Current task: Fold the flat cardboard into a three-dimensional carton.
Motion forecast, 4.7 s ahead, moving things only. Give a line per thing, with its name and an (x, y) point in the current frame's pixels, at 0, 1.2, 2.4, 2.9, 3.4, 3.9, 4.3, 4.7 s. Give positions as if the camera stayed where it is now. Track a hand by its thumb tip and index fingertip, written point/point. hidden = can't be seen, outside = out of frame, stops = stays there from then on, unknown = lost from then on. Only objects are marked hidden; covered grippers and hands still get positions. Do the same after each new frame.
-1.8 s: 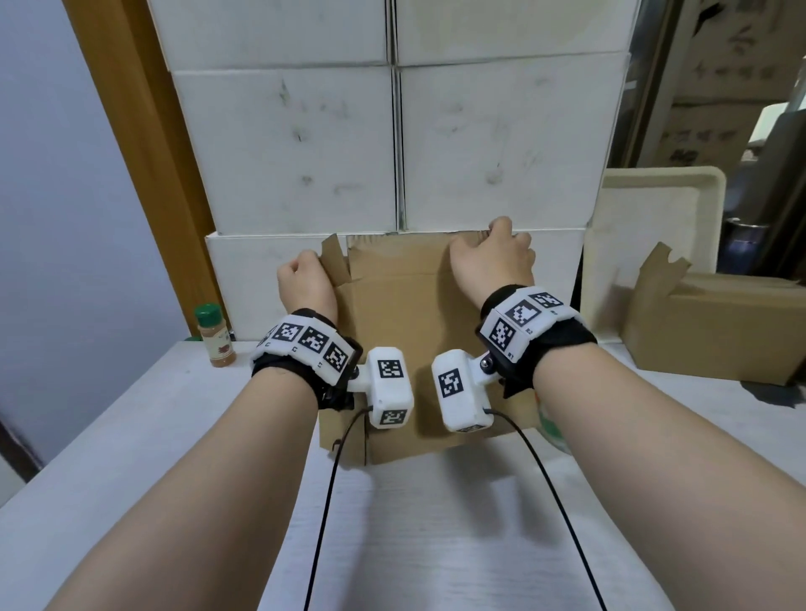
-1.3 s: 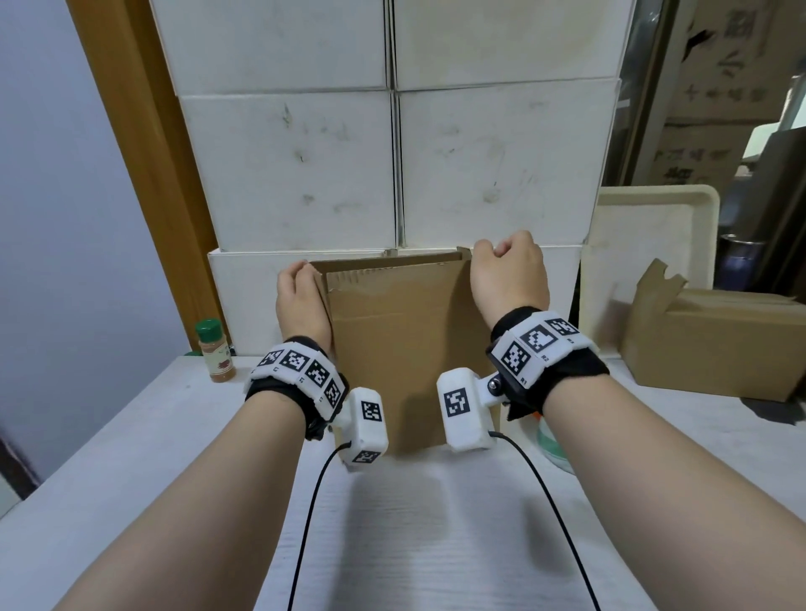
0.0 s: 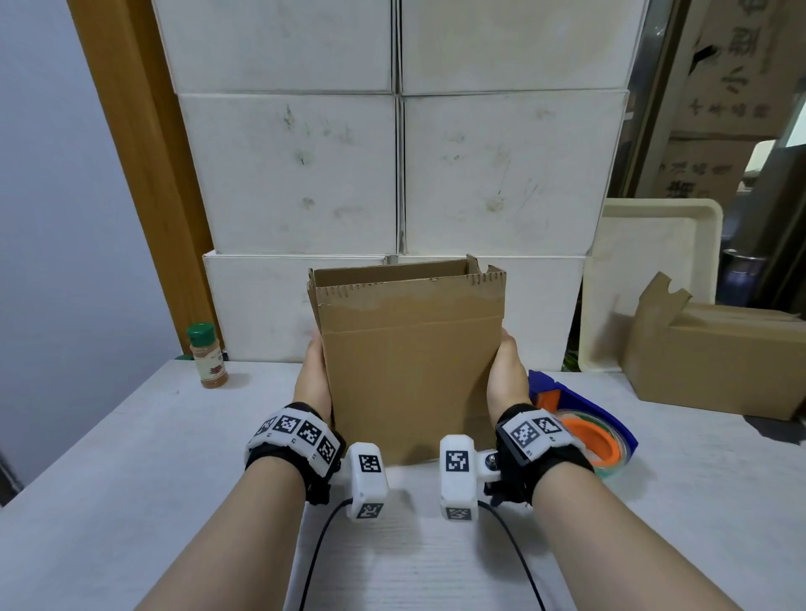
right hand: (501, 329)/(474, 345) (493, 373)/(468, 388) unknown

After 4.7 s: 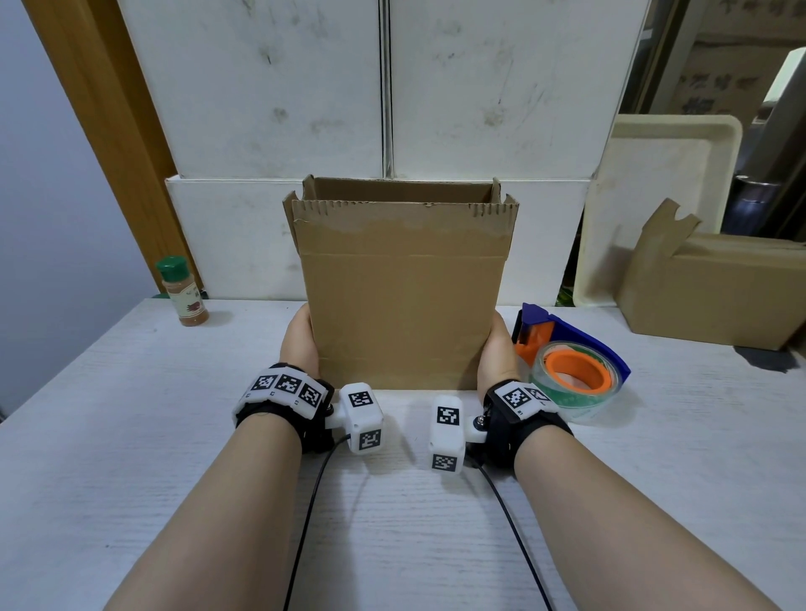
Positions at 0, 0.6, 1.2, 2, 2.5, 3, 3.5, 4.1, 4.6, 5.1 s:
brown cardboard carton marked T9: (401, 289) (402, 288) (409, 292) (410, 289) (399, 224) (383, 201) (377, 198) (383, 261) (391, 268) (394, 266)
left hand: (332, 311)/(327, 324) (328, 305)/(334, 321) (305, 309)/(319, 306) (311, 291)/(335, 294) (279, 249)/(318, 260) (249, 240)/(292, 247) (232, 213)/(260, 225) (261, 192)/(296, 204) (276, 185)/(306, 226) (289, 185)/(320, 225)
right hand: (495, 303)/(495, 320) (501, 305)/(497, 319) (498, 289)/(476, 312) (506, 298)/(495, 328) (512, 248)/(490, 266) (504, 202)/(467, 220) (515, 166)/(474, 205) (476, 210)/(466, 229) (465, 205)/(470, 212) (462, 185)/(457, 187)

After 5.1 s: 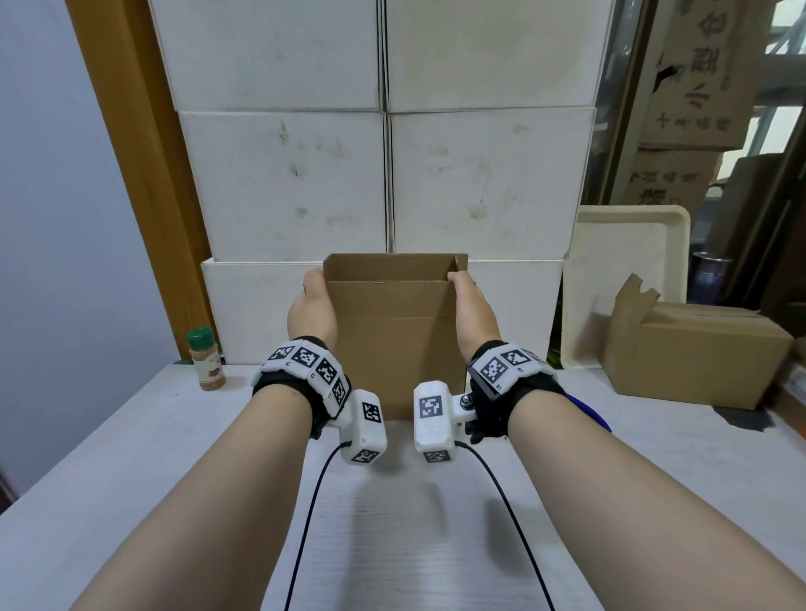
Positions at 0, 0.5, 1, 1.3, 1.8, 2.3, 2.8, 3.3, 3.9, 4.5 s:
brown cardboard carton marked T9: (395, 338) (394, 336) (394, 336) (393, 336) (392, 342) (393, 345) (392, 346) (389, 348) (394, 346) (383, 372)
left hand: (310, 273)/(333, 303) (307, 260)/(326, 264) (304, 261)/(326, 308) (307, 265)/(325, 308) (327, 283)/(343, 310) (329, 300)/(319, 278) (328, 307)/(329, 260) (328, 305)/(341, 291) (334, 297)/(348, 288) (323, 329)/(337, 318)
right hand: (451, 272)/(448, 270) (453, 269)/(445, 304) (456, 266)/(444, 310) (461, 263)/(447, 312) (452, 283)/(447, 324) (449, 295)/(476, 276) (448, 303)/(450, 259) (442, 294)/(444, 287) (444, 290)/(449, 289) (431, 323)/(437, 321)

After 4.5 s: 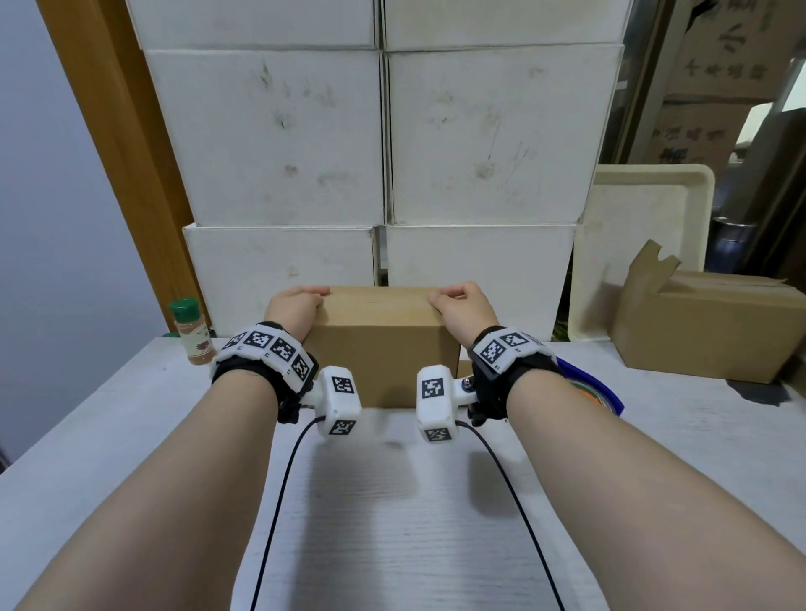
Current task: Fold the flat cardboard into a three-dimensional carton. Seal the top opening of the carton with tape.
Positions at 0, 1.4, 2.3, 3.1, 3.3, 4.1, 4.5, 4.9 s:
brown cardboard carton marked T9: (382, 345) (403, 377) (409, 397) (417, 405) (419, 405) (430, 405) (448, 406) (460, 407)
blue and orange tape dispenser: (587, 387) (587, 387) (587, 387) (587, 387) (587, 387) (587, 387) (587, 387) (551, 385)
left hand: (316, 300)/(331, 288) (358, 315)/(345, 329) (382, 329)/(386, 346) (413, 326)/(414, 296) (403, 333)/(432, 318) (397, 339)/(441, 321) (414, 336)/(450, 327) (424, 336)/(458, 326)
right hand: (433, 292)/(439, 291) (466, 299)/(470, 302) (426, 319)/(448, 305) (421, 326)/(429, 318) (433, 322)/(430, 305) (501, 318)/(483, 305) (552, 361)/(560, 352) (544, 390)/(571, 382)

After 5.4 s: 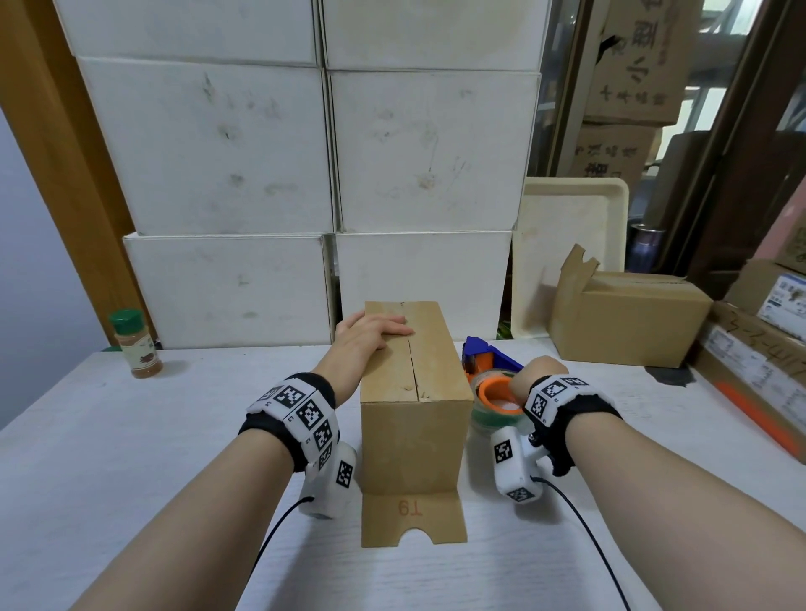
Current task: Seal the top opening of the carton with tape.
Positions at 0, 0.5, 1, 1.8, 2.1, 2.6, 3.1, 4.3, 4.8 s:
blue and orange tape dispenser: (496, 380) (425, 241) (391, 264) (391, 268) (394, 268) (394, 267) (393, 267) (390, 269) (403, 271)
left hand: (370, 339)/(407, 327) (380, 344)/(406, 331) (381, 346)/(391, 325) (337, 325)/(352, 310) (350, 300)/(365, 289) (343, 285)/(359, 284) (354, 306)/(362, 293) (335, 303)/(349, 298) (328, 298)/(336, 301)
right hand: (508, 402)/(521, 400) (465, 244)/(443, 216) (430, 256)/(395, 233) (426, 261)/(387, 240) (427, 262)/(390, 238) (428, 262)/(391, 237) (428, 262)/(392, 237) (431, 259)/(387, 241) (445, 257)/(397, 242)

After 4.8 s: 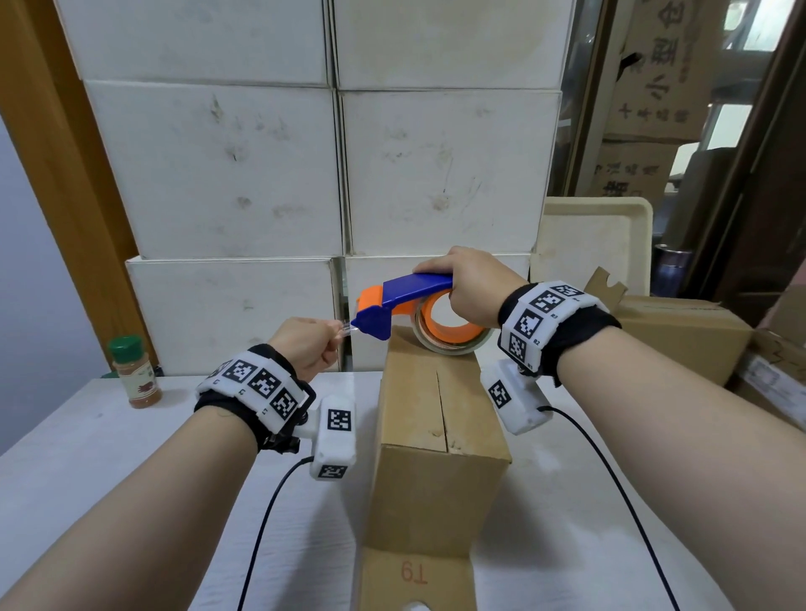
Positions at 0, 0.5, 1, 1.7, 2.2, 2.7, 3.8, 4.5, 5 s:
brown cardboard carton marked T9: (436, 447) (436, 447) (436, 447) (424, 452) (425, 452) (423, 450) (399, 453) (414, 452) (411, 452)
blue and orange tape dispenser: (421, 309) (435, 312) (423, 315) (419, 317) (418, 316) (419, 316) (449, 316) (460, 327) (460, 329)
left hand: (336, 326)/(344, 331) (362, 342)/(370, 345) (374, 358)/(383, 366) (382, 396)/(384, 405) (388, 362)/(397, 375) (426, 355)/(409, 352) (399, 359)/(382, 335) (395, 359)/(389, 324) (436, 348)/(398, 331)
right hand: (462, 284)/(410, 268) (464, 286)/(425, 274) (450, 287)/(414, 279) (449, 289)/(412, 289) (446, 290)/(409, 284) (447, 290)/(410, 285) (479, 282)/(431, 278) (500, 307)/(454, 280) (502, 309)/(456, 283)

